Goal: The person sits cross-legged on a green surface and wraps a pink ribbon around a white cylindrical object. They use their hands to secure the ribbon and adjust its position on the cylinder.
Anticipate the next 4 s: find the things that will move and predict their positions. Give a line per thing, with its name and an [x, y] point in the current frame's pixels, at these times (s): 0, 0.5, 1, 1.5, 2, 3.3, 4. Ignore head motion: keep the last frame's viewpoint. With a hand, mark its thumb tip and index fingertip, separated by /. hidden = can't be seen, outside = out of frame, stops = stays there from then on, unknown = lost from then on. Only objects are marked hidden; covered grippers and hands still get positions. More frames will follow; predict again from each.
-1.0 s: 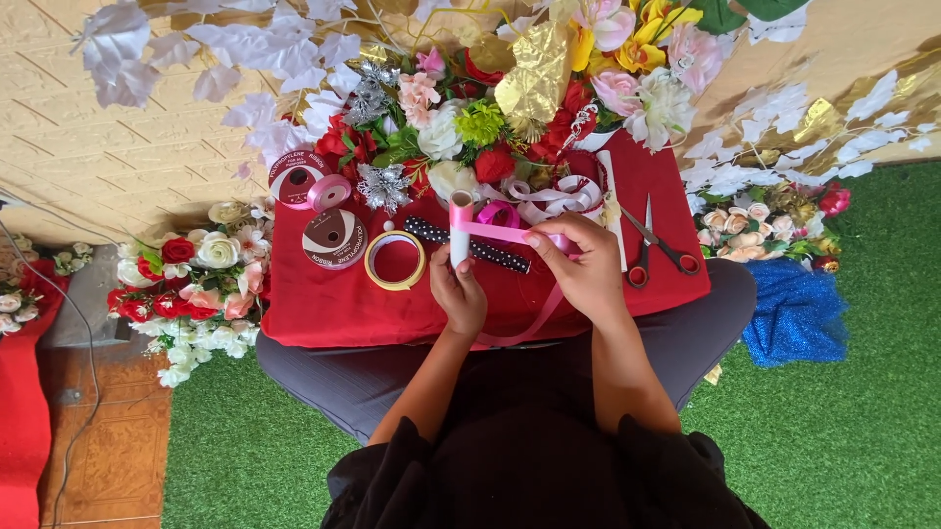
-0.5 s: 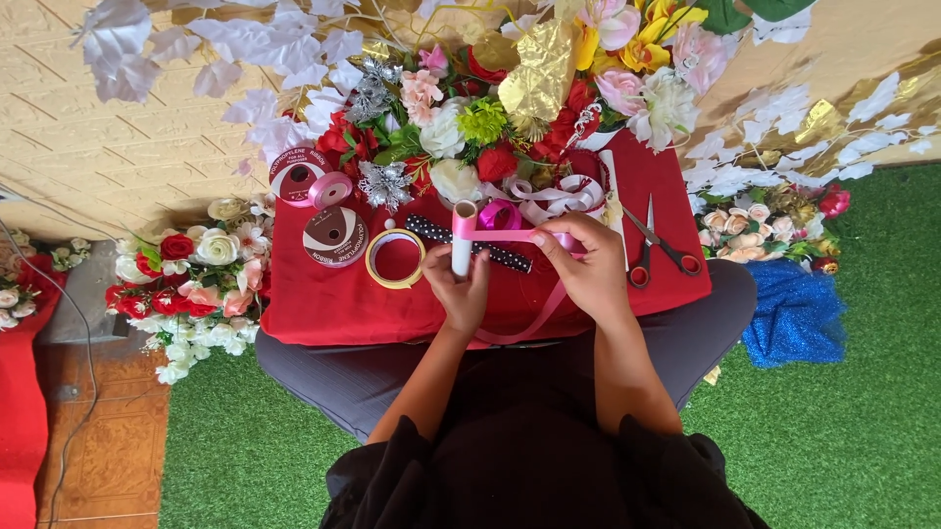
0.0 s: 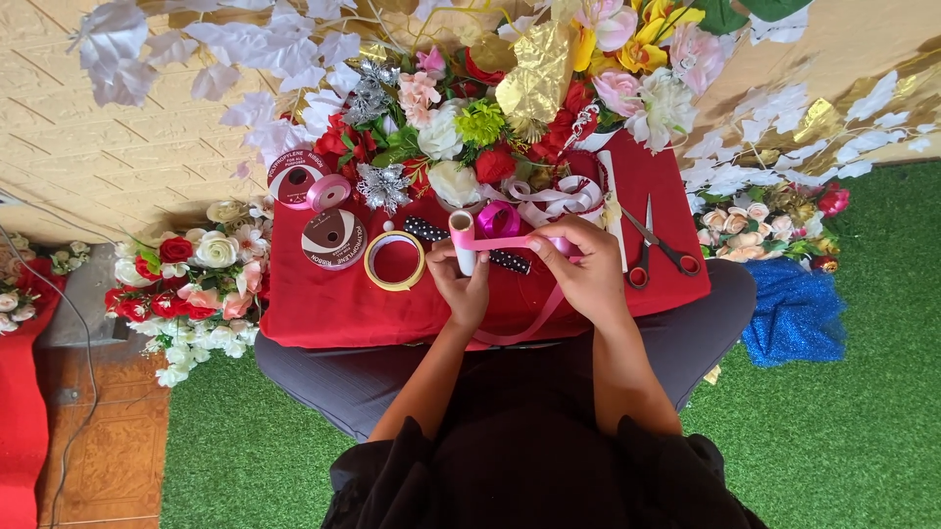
white cylindrical tube: [465, 244] [460, 237] [457, 237] [452, 223] [455, 238] [460, 242] [460, 245]
left hand: [485, 251]/[457, 258] [477, 254]/[462, 255] [470, 260]/[470, 256] [454, 259]/[445, 240] [447, 270]/[464, 251] [469, 262]/[464, 257] [469, 263]/[463, 256]

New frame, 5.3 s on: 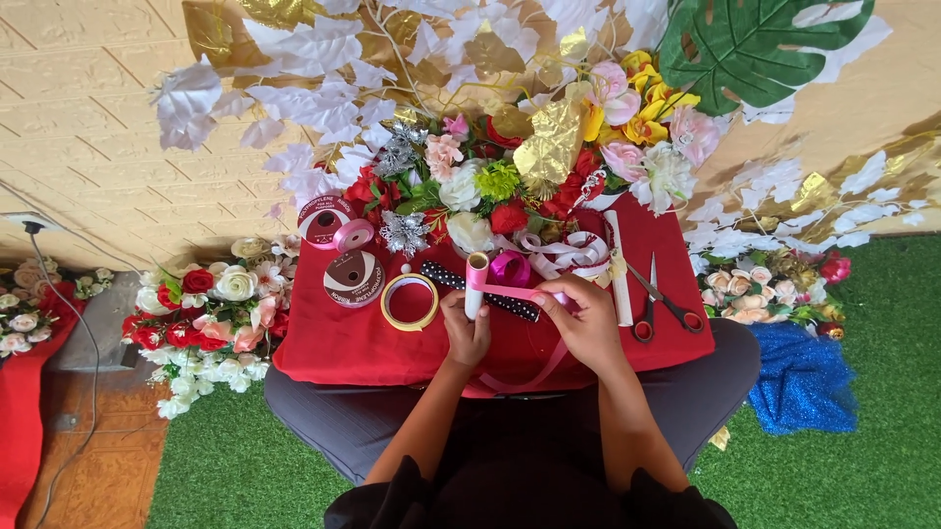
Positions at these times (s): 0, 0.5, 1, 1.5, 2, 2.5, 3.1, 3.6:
white cylindrical tube: [475, 287] [484, 279] [486, 286] [478, 278] [472, 282] [462, 275] [444, 282] [451, 285]
pink ribbon strip: [529, 294] [533, 290] [533, 291] [524, 298] [491, 331] [433, 306] [458, 334] [509, 292]
left hand: [480, 308]/[466, 296] [478, 311]/[475, 294] [488, 306]/[470, 295] [482, 299]/[462, 293] [478, 300]/[459, 296] [471, 301]/[453, 298] [463, 296]/[451, 293] [466, 305]/[450, 298]
right hand: [535, 294]/[533, 294] [539, 291]/[536, 290] [538, 292]/[536, 291] [533, 302]/[530, 301] [498, 347]/[496, 341] [458, 314]/[472, 323] [472, 344]/[458, 335] [521, 292]/[514, 287]

